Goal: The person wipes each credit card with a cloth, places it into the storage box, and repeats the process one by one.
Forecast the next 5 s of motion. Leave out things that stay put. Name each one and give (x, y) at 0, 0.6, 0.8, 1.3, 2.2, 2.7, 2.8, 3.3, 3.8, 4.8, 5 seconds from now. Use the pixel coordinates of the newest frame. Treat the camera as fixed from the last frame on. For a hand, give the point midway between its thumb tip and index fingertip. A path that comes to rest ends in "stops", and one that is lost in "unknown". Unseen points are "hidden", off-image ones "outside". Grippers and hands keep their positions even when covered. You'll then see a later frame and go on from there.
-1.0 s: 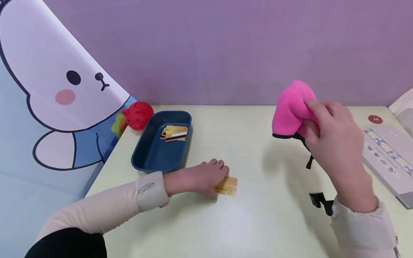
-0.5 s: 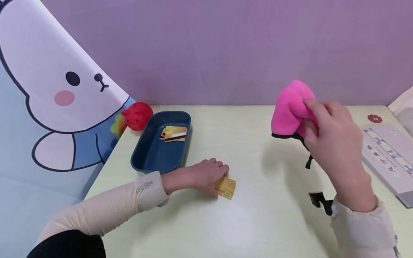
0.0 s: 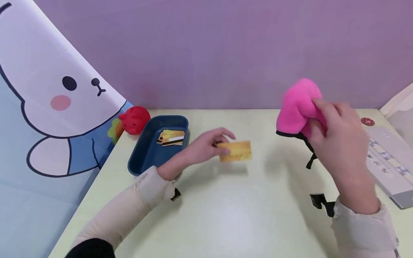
gold credit card: (235, 151) (251, 117) (250, 116) (251, 120) (245, 125) (240, 116) (240, 114) (241, 113) (242, 114) (249, 122) (250, 124)
pink cloth with black trim: (299, 109) (303, 107) (302, 108) (285, 112) (263, 129) (292, 116) (291, 116) (292, 114) (292, 114) (261, 125) (272, 123)
left hand: (232, 146) (241, 109) (239, 110) (239, 113) (243, 123) (227, 110) (228, 110) (232, 114) (232, 118) (247, 122) (245, 118)
right hand: (315, 109) (321, 107) (318, 108) (296, 112) (270, 128) (303, 115) (302, 114) (303, 113) (304, 112) (266, 126) (279, 121)

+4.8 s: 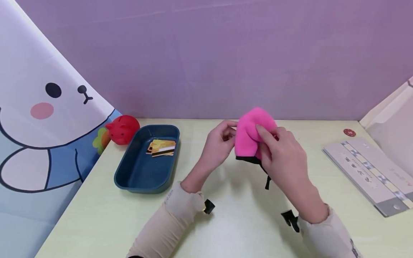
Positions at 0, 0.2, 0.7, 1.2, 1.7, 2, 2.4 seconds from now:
gold credit card: (241, 131) (242, 133) (233, 123) (236, 129) (239, 136) (233, 131) (163, 127)
pink cloth with black trim: (254, 134) (264, 132) (279, 124) (249, 136) (260, 133) (285, 126) (294, 123)
left hand: (239, 131) (237, 127) (223, 119) (238, 132) (240, 130) (221, 122) (157, 118)
right hand: (259, 135) (270, 131) (288, 124) (255, 139) (267, 133) (296, 124) (308, 120)

